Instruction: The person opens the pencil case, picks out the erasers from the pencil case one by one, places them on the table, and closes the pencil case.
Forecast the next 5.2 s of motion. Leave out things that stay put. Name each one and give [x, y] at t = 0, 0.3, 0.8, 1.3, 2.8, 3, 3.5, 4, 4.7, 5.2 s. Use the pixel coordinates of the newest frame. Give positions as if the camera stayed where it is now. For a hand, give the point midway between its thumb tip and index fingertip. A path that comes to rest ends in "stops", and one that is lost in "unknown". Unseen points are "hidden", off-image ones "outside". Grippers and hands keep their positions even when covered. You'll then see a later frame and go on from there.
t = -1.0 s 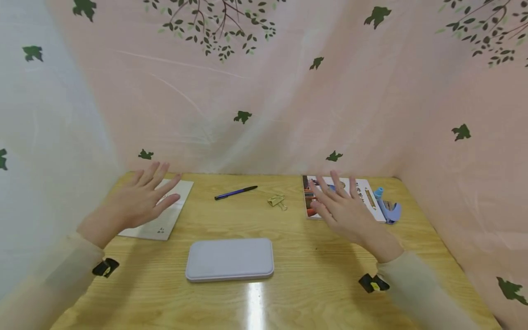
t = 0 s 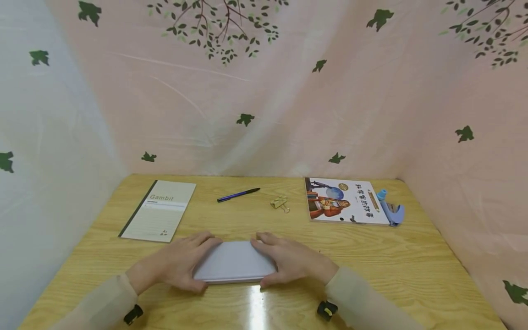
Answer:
white eraser: hidden hidden hidden hidden [261, 253] [261, 253] [262, 253] [262, 252] [262, 252] [296, 238]
left hand: [219, 261] [217, 261] [217, 261] [215, 258] [207, 243] [207, 242] stops
right hand: [255, 260] [257, 261] [257, 260] [257, 254] [272, 241] [264, 250] [267, 253] [266, 255] [266, 253] [300, 239]

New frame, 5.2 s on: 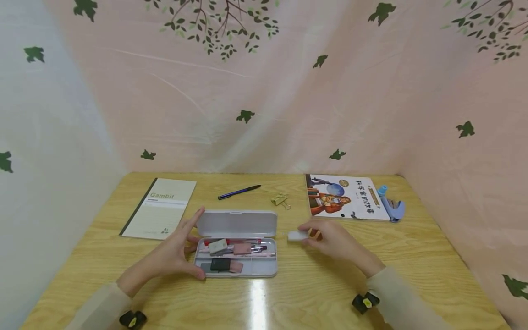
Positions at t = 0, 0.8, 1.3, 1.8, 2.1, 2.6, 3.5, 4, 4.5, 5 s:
white eraser: [298, 236] [308, 237] stops
pink eraser: [242, 248] [242, 248] [242, 248] [241, 249] [241, 250] [241, 251] [282, 235] [330, 232] [332, 239] [333, 239]
right hand: [302, 236] [311, 238] [279, 242] [244, 249] [242, 251] [243, 252] [285, 237] [332, 232] [335, 238] [326, 235]

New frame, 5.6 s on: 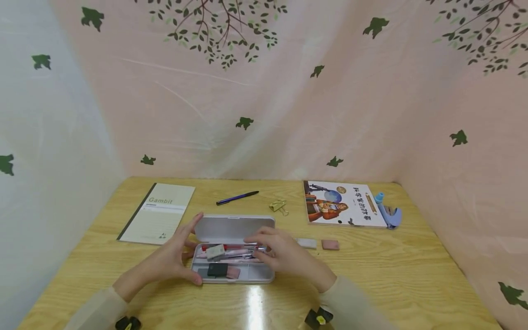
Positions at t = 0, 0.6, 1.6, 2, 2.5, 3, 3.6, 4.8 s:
greyish-white eraser: [215, 251] [215, 251] [215, 251] [218, 254] [253, 252] [336, 241] [349, 243] [349, 243]
right hand: [250, 248] [228, 254] [222, 252] [226, 252] [261, 255] [342, 243] [352, 243] [241, 259]

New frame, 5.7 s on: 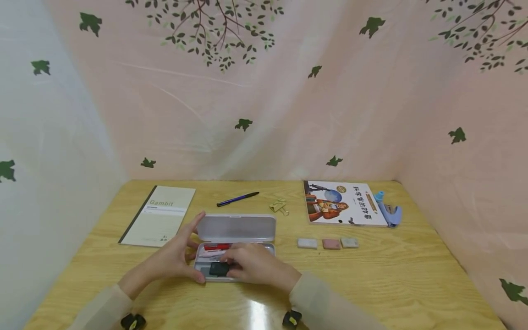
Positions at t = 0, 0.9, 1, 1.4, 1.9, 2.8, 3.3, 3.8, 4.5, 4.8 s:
black eraser: [219, 269] [223, 270] [227, 270] [264, 264] [303, 264] stops
right hand: [224, 267] [226, 265] [228, 262] [265, 259] [306, 261] [297, 255] [243, 271] [232, 275] [230, 274] [227, 273]

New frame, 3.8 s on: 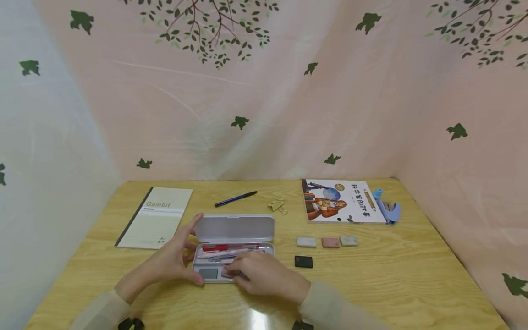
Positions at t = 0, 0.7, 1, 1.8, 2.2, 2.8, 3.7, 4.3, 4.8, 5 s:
pink eraser: [229, 272] [228, 273] [228, 271] [266, 257] [317, 255] [334, 261] stops
right hand: [229, 275] [227, 274] [225, 274] [270, 256] [318, 252] [334, 253] [318, 237] [236, 264] [218, 277] [215, 275]

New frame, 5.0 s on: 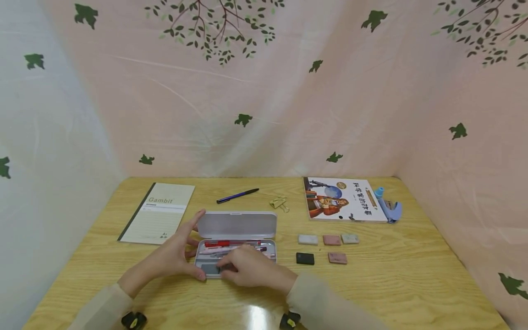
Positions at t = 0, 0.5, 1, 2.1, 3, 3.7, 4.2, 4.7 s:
blue-grey eraser: [210, 269] [208, 268] [207, 267] [304, 243] [356, 253] stops
right hand: [218, 271] [213, 267] [211, 268] [312, 241] [361, 249] [356, 236] [296, 214] [271, 218]

